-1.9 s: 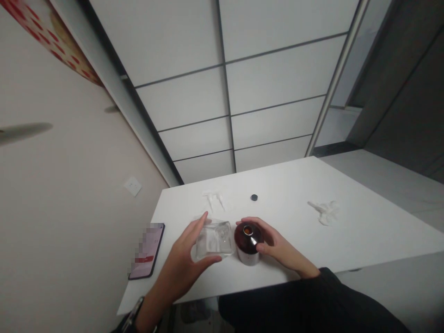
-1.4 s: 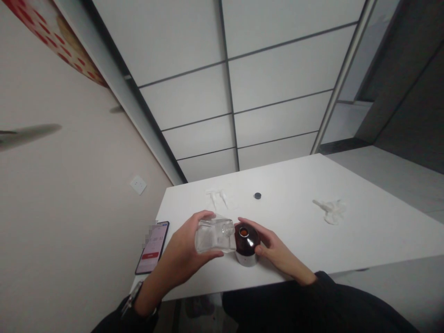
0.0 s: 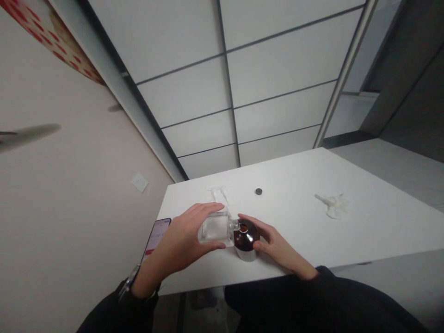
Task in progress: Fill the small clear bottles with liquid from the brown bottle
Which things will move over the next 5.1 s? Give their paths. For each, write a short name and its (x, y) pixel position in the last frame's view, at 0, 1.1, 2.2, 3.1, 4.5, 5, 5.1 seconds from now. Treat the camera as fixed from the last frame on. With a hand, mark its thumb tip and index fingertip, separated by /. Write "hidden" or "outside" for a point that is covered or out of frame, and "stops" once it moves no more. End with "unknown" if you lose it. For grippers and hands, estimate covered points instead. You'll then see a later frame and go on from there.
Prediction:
left hand: (223, 243)/(224, 210) (222, 243)/(225, 207) (222, 242)/(225, 206) (222, 243)/(226, 206) (224, 242)/(229, 214) stops

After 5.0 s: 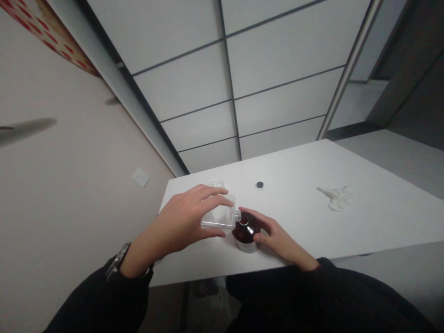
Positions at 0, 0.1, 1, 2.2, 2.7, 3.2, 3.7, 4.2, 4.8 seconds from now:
small clear square bottle: (219, 214) (219, 214) (223, 213) (229, 213) (231, 213) (237, 214) (241, 215) (243, 217) (248, 220)
left hand: (224, 231)/(230, 208) (223, 232)/(231, 208) (226, 230)/(237, 208) (229, 231)/(243, 211) (233, 230)/(248, 211) (233, 232)/(253, 215) (237, 232)/(258, 215) (236, 233)/(257, 216) (241, 234)/(263, 220)

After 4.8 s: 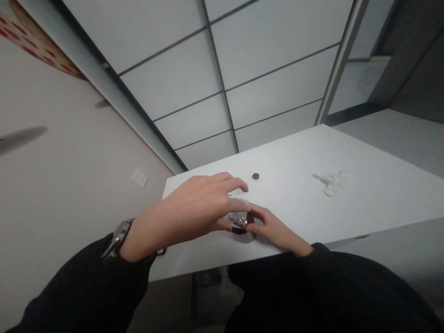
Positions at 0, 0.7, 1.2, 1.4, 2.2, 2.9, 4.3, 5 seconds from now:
brown bottle: (245, 227) (245, 227) (245, 226) (241, 222) (244, 223) (260, 215) (261, 219) (261, 219)
small clear square bottle: (237, 213) (237, 213) (237, 214) (226, 209) (213, 189) (234, 200) stops
left hand: (231, 227)/(252, 211) (232, 227)/(251, 211) (229, 228)/(250, 209) (226, 224)/(240, 198) (213, 195)/(212, 170) (229, 206)/(221, 175) (210, 232)/(203, 223) (211, 220)/(202, 207)
right hand: (240, 226)/(232, 205) (240, 226)/(232, 204) (239, 227)/(232, 204) (240, 227)/(231, 201) (246, 230)/(236, 205) (270, 224)/(254, 197) unknown

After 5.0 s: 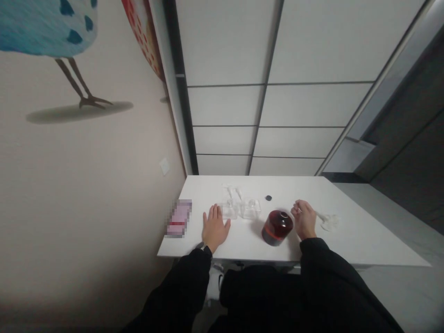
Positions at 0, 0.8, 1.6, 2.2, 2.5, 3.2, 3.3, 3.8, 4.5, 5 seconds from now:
brown bottle: (277, 228) (277, 228) (282, 231) (283, 226) (278, 224) (276, 221) (275, 222) (276, 222) (277, 218) (277, 216)
small clear square bottle: (230, 210) (230, 210) (240, 236) (251, 231) stops
left hand: (229, 219)/(221, 206) (226, 222)/(217, 202) (242, 252)/(232, 225) (255, 247)/(246, 218) stops
right hand: (299, 196)/(296, 195) (321, 237)/(304, 227) (267, 233)/(282, 225) (277, 237)/(286, 216) (277, 232)/(278, 210) (281, 227)/(273, 207) (282, 226)/(273, 208) (283, 225)/(272, 211) (283, 222)/(273, 207) (283, 220)/(273, 204)

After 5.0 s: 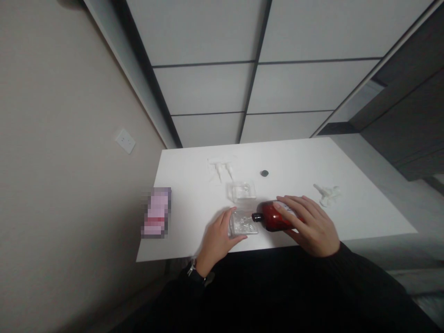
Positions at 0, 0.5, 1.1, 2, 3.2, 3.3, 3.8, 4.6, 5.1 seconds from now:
right hand: (282, 216)/(273, 202) (283, 217)/(273, 202) (284, 217)/(274, 203) (289, 214)/(273, 204) (293, 211)/(279, 205) stops

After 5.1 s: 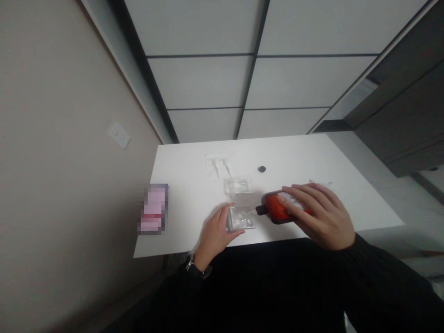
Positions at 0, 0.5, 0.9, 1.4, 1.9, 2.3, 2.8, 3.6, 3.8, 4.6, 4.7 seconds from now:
brown bottle: (283, 207) (277, 209) (291, 205) (289, 211) (288, 210) (284, 196) (277, 193) (275, 191) stops
small clear square bottle: (241, 217) (238, 216) (225, 212) (219, 188) (227, 188) (234, 199) stops
left hand: (242, 231)/(235, 204) (239, 227)/(232, 201) (225, 222)/(220, 200) (220, 199)/(214, 173) (234, 197)/(236, 167) (237, 208)/(241, 178) (239, 209)/(243, 180) stops
right hand: (294, 204)/(277, 198) (271, 215)/(284, 193) (278, 213)/(300, 194) (278, 220)/(295, 198) (278, 217)/(294, 198) (279, 202)/(290, 184) (280, 196)/(278, 181) (282, 192)/(275, 179) (282, 192)/(273, 179) (286, 190)/(270, 179) (286, 190)/(270, 180)

